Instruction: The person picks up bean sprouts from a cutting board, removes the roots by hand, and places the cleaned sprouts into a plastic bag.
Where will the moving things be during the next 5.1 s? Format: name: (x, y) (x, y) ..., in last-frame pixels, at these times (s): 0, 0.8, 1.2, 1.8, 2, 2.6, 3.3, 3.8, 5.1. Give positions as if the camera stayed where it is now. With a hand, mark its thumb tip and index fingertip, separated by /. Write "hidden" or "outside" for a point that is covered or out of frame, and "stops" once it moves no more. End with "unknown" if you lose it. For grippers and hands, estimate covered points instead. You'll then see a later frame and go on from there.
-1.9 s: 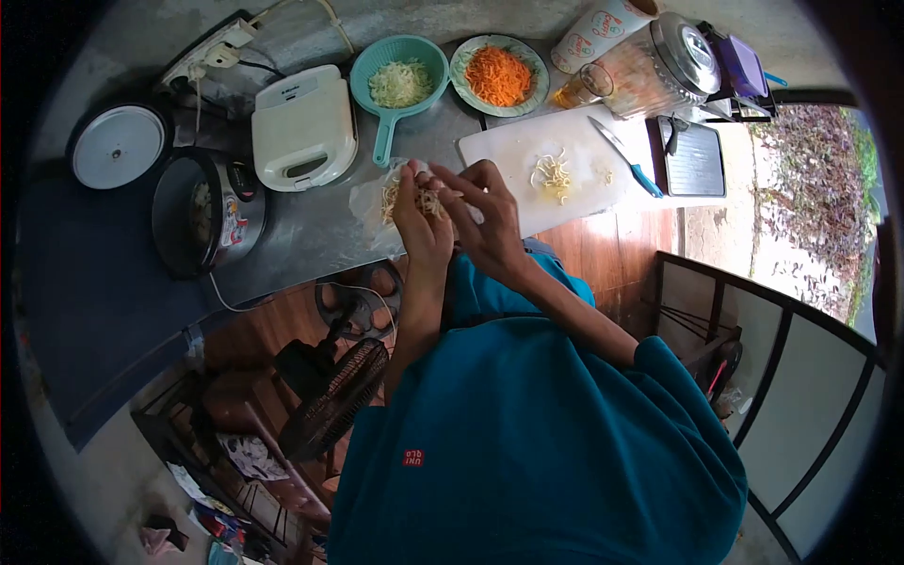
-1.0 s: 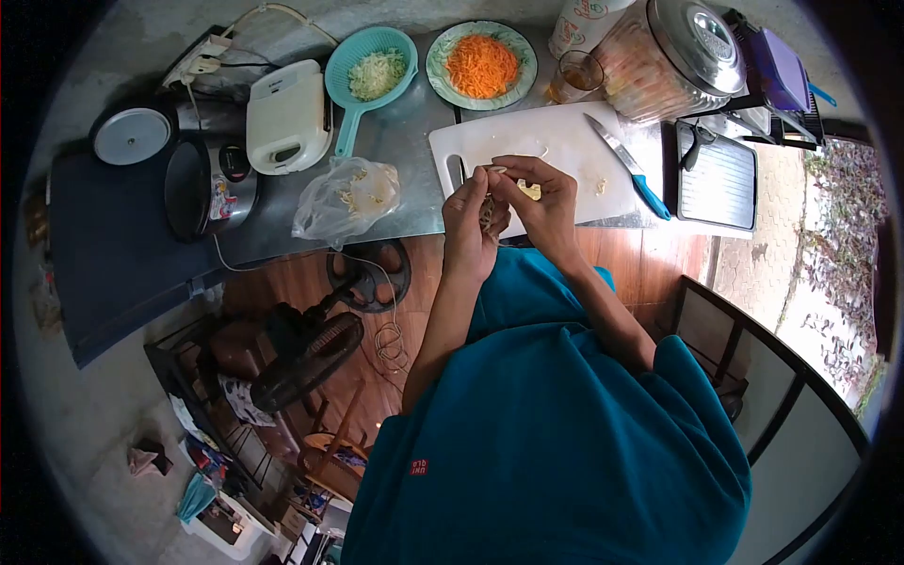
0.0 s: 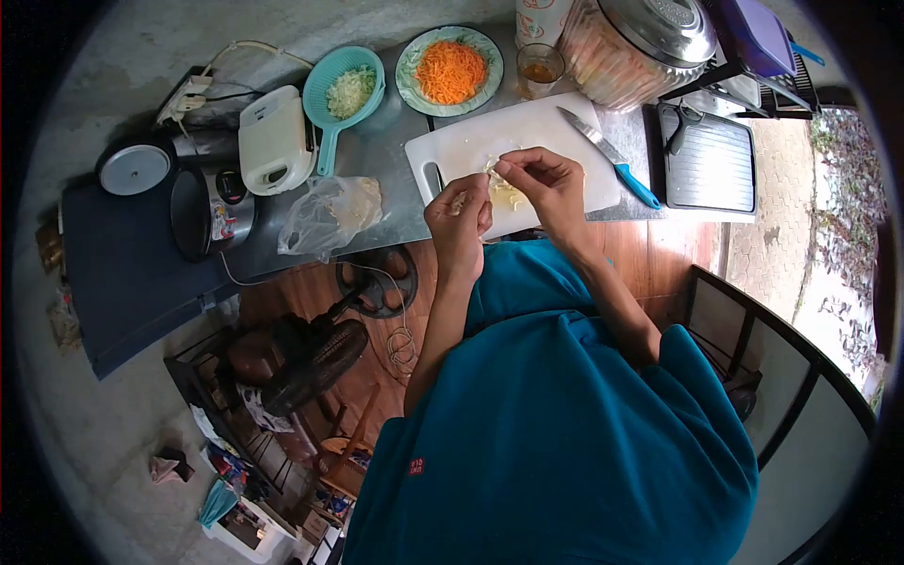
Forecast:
handful of bean sprouts: (458, 203) hidden hidden (446, 215) (451, 206) (455, 209) hidden hidden (486, 216)
left hand: (475, 178)/(490, 179) (581, 178)/(577, 191) (522, 196)/(524, 209) (424, 194)/(443, 189) (426, 186)/(443, 183) (438, 180)/(460, 190) (460, 182)/(472, 184) (492, 185)/(495, 184) (475, 185)/(504, 180)
right hand: (502, 168)/(499, 163) (618, 171)/(616, 166) (572, 175)/(574, 173) (497, 209)/(499, 201) (481, 228)/(485, 214) (500, 207)/(498, 204) (562, 178)/(564, 176) (582, 171)/(583, 168) (504, 192)/(504, 192)

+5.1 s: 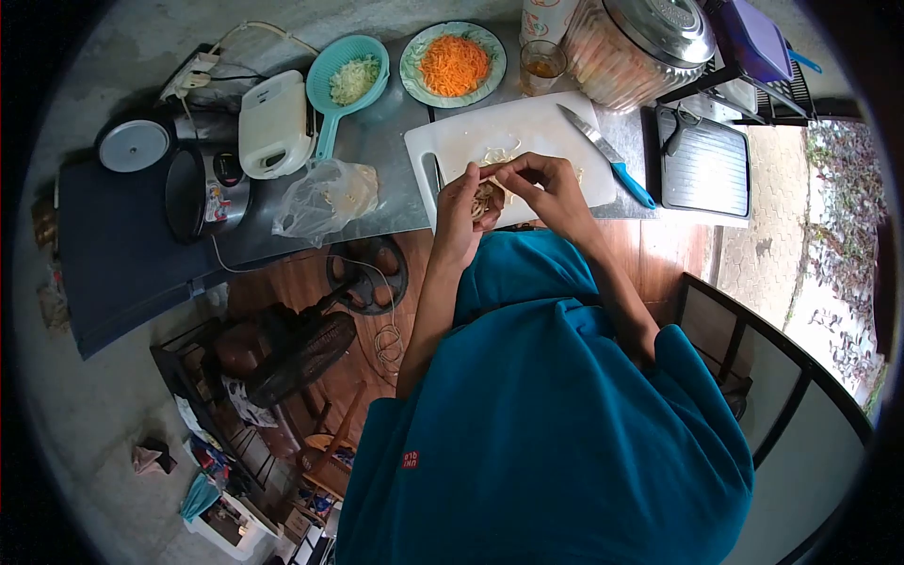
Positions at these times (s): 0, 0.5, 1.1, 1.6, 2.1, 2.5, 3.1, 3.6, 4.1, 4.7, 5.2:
handful of bean sprouts: (484, 199) (467, 194) (473, 197) hidden hidden hidden (504, 193) (504, 190) (506, 199) (546, 190) (555, 187)
left hand: (475, 167)/(504, 165) (486, 180)/(493, 186) (500, 187)/(504, 192) (498, 166)/(507, 182) (519, 163)/(527, 182) (517, 165)/(527, 189) (505, 171)/(524, 188) (498, 164)/(526, 172) (502, 162)/(526, 184) (549, 164)/(558, 171) (568, 159)/(580, 163)
right hand: (504, 176)/(503, 177) (514, 171)/(510, 172) (527, 162)/(526, 173) (552, 160)/(549, 171) (531, 174)/(527, 172) (524, 180)/(519, 181) (581, 172)/(585, 171) (588, 175)/(590, 174) (527, 184)/(524, 170) (582, 169)/(580, 166) (574, 171)/(567, 177)

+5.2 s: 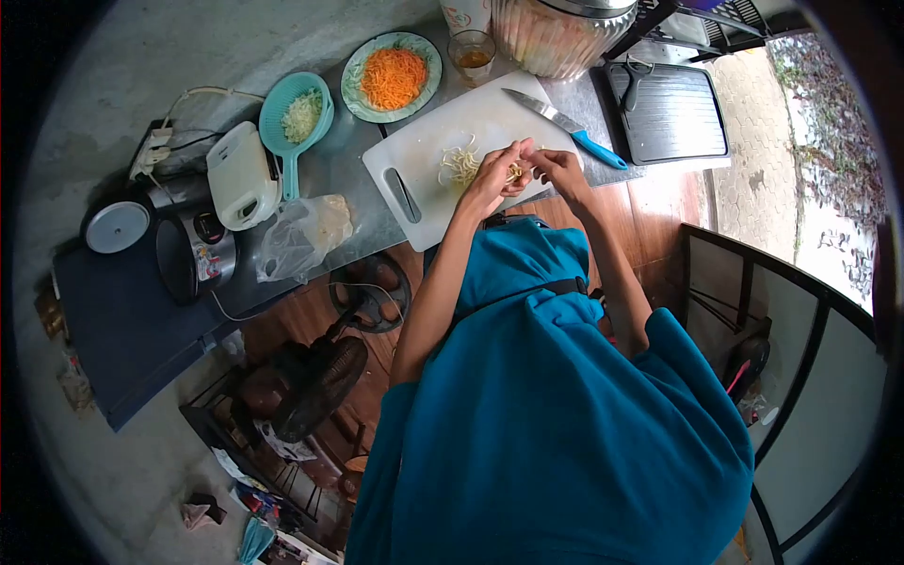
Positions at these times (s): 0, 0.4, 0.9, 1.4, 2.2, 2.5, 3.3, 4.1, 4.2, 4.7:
handful of bean sprouts: (513, 174) (511, 175) (513, 201) (508, 195) (495, 180) (479, 186) hidden hidden hidden hidden
left hand: (517, 142)/(533, 143) (506, 135)/(531, 140) (511, 163)/(521, 163) (492, 150)/(514, 145) (476, 140)/(515, 151) (464, 143)/(492, 160) (454, 150)/(465, 157) (454, 158)/(465, 163) (436, 158)/(452, 165) (457, 155)/(473, 159)
right hand: (529, 153)/(525, 159) (535, 148)/(534, 160) (542, 160)/(546, 158) (544, 155)/(546, 147) (512, 156)/(502, 157) (503, 159)/(495, 157) (476, 145)/(461, 146) (513, 126)/(505, 124) (532, 140)/(534, 132) (501, 153)/(495, 143)

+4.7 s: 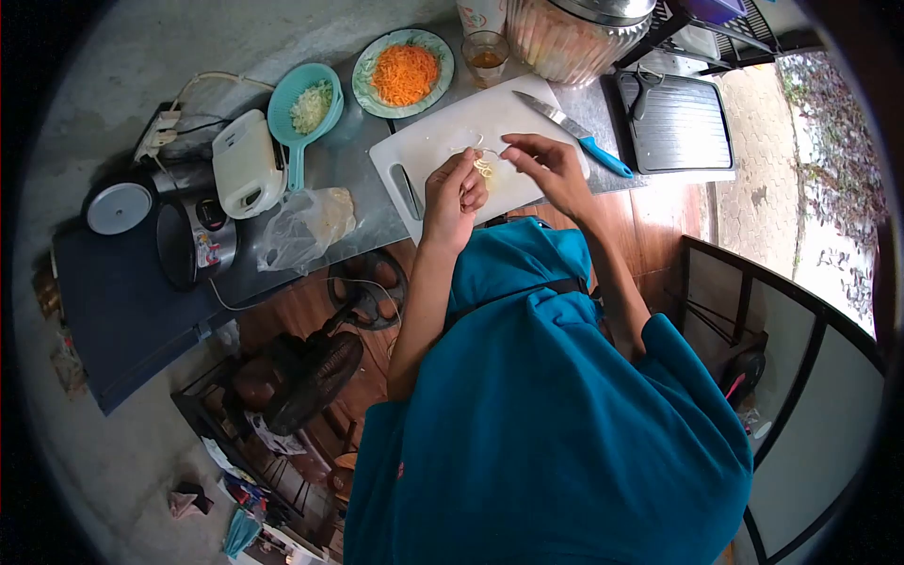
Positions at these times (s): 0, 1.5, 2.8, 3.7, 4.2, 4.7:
handful of bean sprouts: hidden hidden (466, 184) hidden hidden (444, 184)
left hand: (467, 153)/(483, 158) (465, 159)/(462, 160) (454, 144)/(483, 148) (478, 152)/(486, 159) (462, 158)/(456, 160) (409, 142)/(455, 133)
right hand: (511, 154)/(505, 144) (550, 156)/(554, 152) (476, 176)/(479, 169) (520, 143)/(516, 148) (553, 151)/(554, 153) (551, 155)/(555, 147)

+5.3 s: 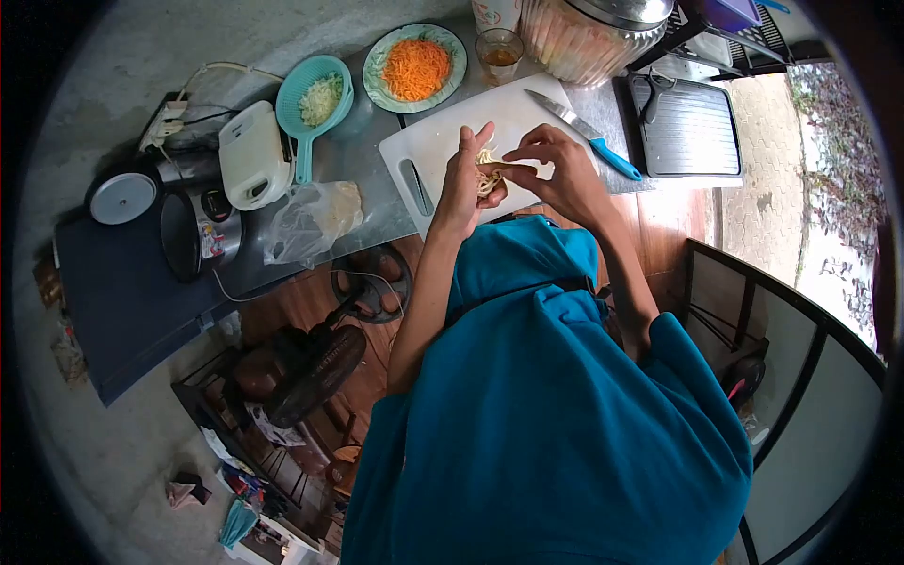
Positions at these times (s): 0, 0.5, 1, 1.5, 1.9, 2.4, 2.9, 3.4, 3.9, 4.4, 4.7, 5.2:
left hand: (459, 129)/(491, 130) (465, 126)/(500, 130) (449, 131)/(500, 129) (454, 136)/(498, 128) (460, 139)/(505, 135) (460, 133)/(508, 125) (481, 131)/(521, 129) (477, 131)/(527, 133) (490, 146)/(510, 129) (505, 150)/(517, 129) (510, 151)/(522, 133) (509, 149)/(525, 137)
right hand: (513, 172)/(512, 156) (514, 174)/(511, 164) (556, 156)/(561, 155) (542, 149)/(538, 139) (513, 170)/(512, 160) (558, 152)/(559, 137) (527, 178)/(521, 158) (553, 144)/(550, 140) (565, 150)/(571, 148) (540, 147)/(543, 134) (557, 147)/(556, 132) (538, 171)/(533, 157)

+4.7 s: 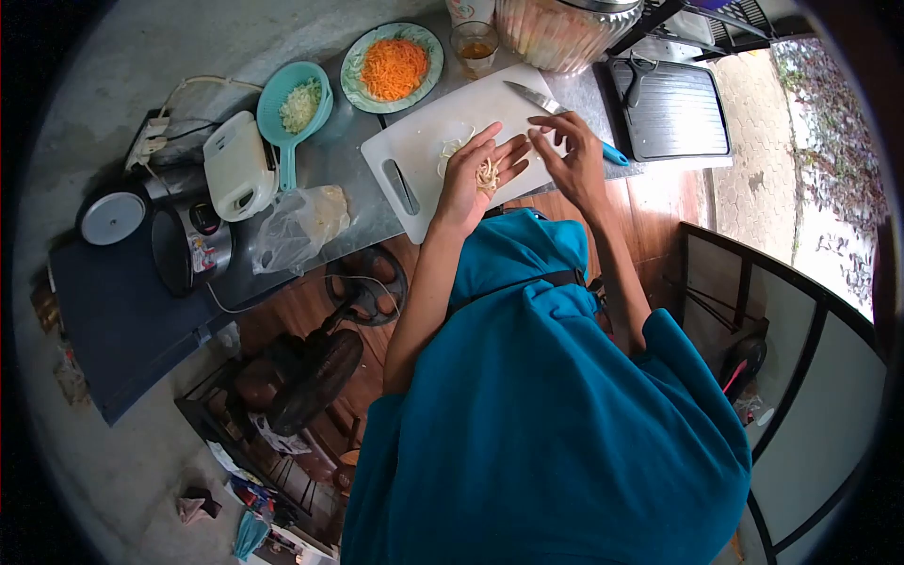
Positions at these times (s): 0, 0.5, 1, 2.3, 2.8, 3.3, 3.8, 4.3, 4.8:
handful of bean sprouts: (487, 174) (487, 175) (487, 182) (432, 186) (450, 174) (468, 175) (467, 183) (456, 184) (428, 169)
left hand: (488, 143)/(501, 124) (488, 141)/(504, 128) (495, 152)/(508, 156) (433, 156)/(448, 152) (423, 137)/(462, 122) (428, 138)/(480, 125) (427, 142)/(474, 131) (438, 142)/(471, 142) (452, 150)/(461, 151)
right hand: (536, 136)/(535, 120) (519, 161)/(513, 147) (534, 138)/(536, 134) (551, 150)/(555, 149) (542, 148)/(553, 150) (485, 159)/(488, 143) (472, 162)/(467, 151) (471, 141)/(473, 138) (477, 153)/(474, 149)

